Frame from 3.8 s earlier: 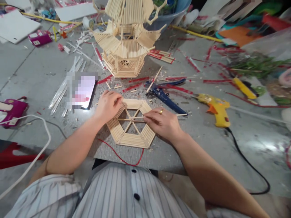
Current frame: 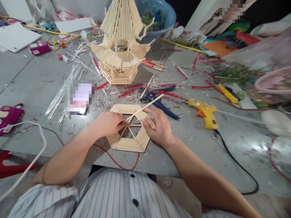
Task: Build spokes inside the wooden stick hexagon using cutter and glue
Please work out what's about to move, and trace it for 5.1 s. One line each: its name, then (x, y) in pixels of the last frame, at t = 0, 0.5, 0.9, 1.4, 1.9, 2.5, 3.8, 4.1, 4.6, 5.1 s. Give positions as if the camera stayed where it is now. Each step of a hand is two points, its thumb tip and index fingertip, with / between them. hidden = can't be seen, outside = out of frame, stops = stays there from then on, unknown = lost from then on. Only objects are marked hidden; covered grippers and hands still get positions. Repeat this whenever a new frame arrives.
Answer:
long wooden stick: (143, 108) (150, 112) (148, 107) (150, 105) (157, 107) (165, 114) (173, 128) (177, 134) (90, 64) (123, 66)
blue cutter: (158, 101) (158, 101) (157, 100) (157, 98) (171, 87) (182, 93) (164, 102) (163, 102) (168, 99) (168, 99)
left hand: (125, 123)/(120, 125) (127, 125)/(123, 126) (126, 122)/(126, 122) (127, 121)/(126, 121) (127, 118)/(127, 119) (128, 118)/(128, 119) (135, 129)/(134, 132) (136, 133)/(134, 137) (111, 93)/(114, 98) (109, 81)/(110, 77)
right hand: (143, 120)/(142, 112) (144, 118)/(140, 111) (159, 108)/(161, 98) (160, 107)/(160, 102) (164, 104)/(167, 104) (166, 107)/(170, 111) (163, 121)/(152, 109) (162, 120)/(146, 110) (168, 120)/(158, 103) (166, 118)/(158, 97)

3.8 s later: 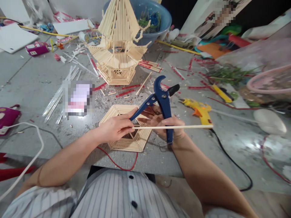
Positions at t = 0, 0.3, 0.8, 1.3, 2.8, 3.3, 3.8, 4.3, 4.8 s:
long wooden stick: (170, 127) (174, 134) (88, 65) (121, 67) (110, 34) (108, 36) (107, 37) (136, 47) (142, 104)
wooden stick pagoda model: (118, 46) (118, 46) (118, 46) (118, 46) (117, 40) (117, 40) (117, 41) (116, 42) (128, 44)
left hand: (133, 129)/(133, 133) (134, 133)/(133, 137) (109, 93)/(113, 99) (107, 82)/(108, 78) (108, 56)/(100, 68) unknown
right hand: (160, 121)/(150, 109) (160, 120)/(144, 110) (165, 120)/(156, 103) (164, 118)/(155, 97) (161, 118)/(154, 102) stops

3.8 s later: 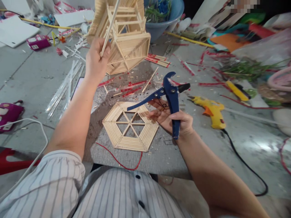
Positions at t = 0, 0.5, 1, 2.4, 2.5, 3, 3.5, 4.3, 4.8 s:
long wooden stick: (110, 25) (143, 37) (147, 101) (144, 68) (144, 69) (187, 74) (200, 111) (192, 100) (186, 99)
blue cutter: (170, 96) (170, 96) hidden (197, 90) (194, 90) (199, 86) (200, 89) (209, 94) (204, 97)
wooden stick pagoda model: (122, 30) (121, 32) (133, 34) (139, 46) stops
left hand: (108, 49)/(108, 46) (119, 60)/(121, 60) (133, 83)/(134, 80) (124, 83)/(121, 84) (122, 85)/(122, 85) (146, 87)/(145, 81) (152, 105)/(150, 105) (161, 105)/(154, 110) (158, 106)/(148, 110)

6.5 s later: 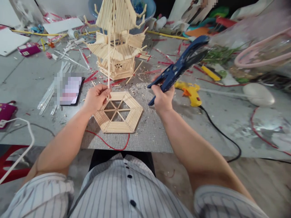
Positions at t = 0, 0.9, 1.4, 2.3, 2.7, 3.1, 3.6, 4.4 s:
long wooden stick: (109, 61) (138, 72) (137, 73) (134, 71) (116, 63) (137, 60) (145, 75) (145, 71)
blue cutter: (180, 67) (150, 81) (146, 86) (144, 89) (143, 87) (140, 90) (137, 93) (136, 99)
left hand: (111, 90)/(109, 94) (121, 102)/(122, 105) (121, 101)/(123, 102) (119, 99)/(119, 102) (114, 90)/(115, 95) (118, 94)/(121, 96) (122, 102)/(122, 106) (123, 101)/(121, 104)
right hand: (152, 85)/(157, 79) (144, 96)/(149, 76) (140, 99)/(145, 78) (144, 99)/(147, 77) (146, 98)/(147, 78) (143, 102)/(142, 81) (139, 104)/(138, 84) (140, 108)/(133, 96)

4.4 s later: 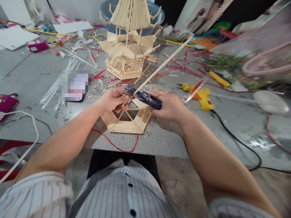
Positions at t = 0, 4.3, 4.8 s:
long wooden stick: (161, 65) (155, 123) (155, 123)
blue cutter: (145, 97) (206, 74) (211, 64)
left hand: (133, 98)/(130, 101) (131, 121)/(128, 123) (131, 120)/(130, 123)
right hand: (149, 108)/(142, 95) (174, 92)/(205, 61) unknown

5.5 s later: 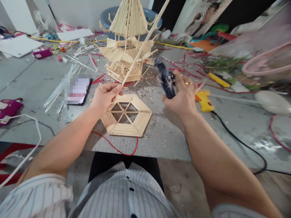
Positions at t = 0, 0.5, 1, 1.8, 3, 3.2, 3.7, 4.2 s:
long wooden stick: (143, 46) (166, 60) (165, 66) (165, 65) (157, 66) (154, 66) (146, 69) (158, 65)
blue cutter: (165, 79) (145, 96) (141, 99) (141, 100) (139, 100) stops
left hand: (123, 86)/(122, 91) (133, 96)/(129, 99) (133, 99)/(127, 103) (132, 100)/(128, 103) (131, 100)/(128, 103) (130, 99)/(127, 103) stops
right hand: (161, 97)/(171, 72) (148, 107)/(145, 88) (146, 109)/(142, 92) (147, 109)/(141, 97) (147, 110)/(145, 102) (147, 110)/(145, 103) (145, 109)/(144, 105) (145, 108)/(142, 96)

